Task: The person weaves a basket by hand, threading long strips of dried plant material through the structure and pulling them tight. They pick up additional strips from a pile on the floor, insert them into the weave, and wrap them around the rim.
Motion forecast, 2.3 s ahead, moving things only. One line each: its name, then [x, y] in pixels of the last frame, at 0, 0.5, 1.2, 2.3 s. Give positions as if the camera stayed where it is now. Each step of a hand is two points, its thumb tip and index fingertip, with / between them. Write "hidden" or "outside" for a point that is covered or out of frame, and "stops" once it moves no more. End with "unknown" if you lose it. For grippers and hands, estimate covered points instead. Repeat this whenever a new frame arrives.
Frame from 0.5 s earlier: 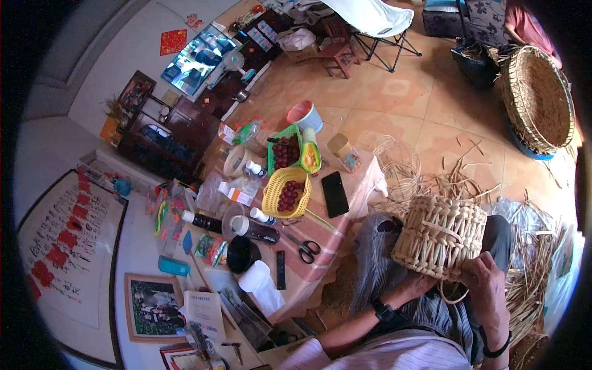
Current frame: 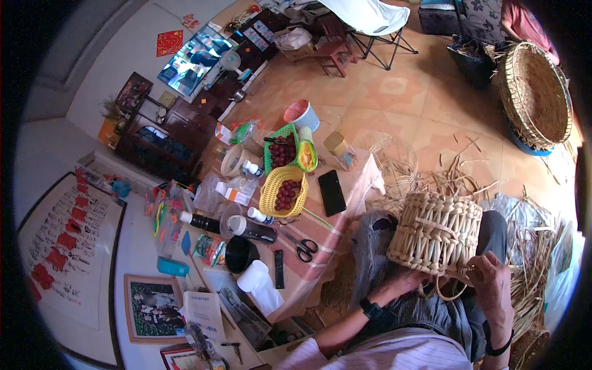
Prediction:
small woven straw basket: [435, 233] [435, 233] [441, 233] [448, 232]
left hand: [423, 280]/[430, 267] [426, 275]/[432, 254] [421, 283]/[427, 266] [449, 266]/[446, 242]

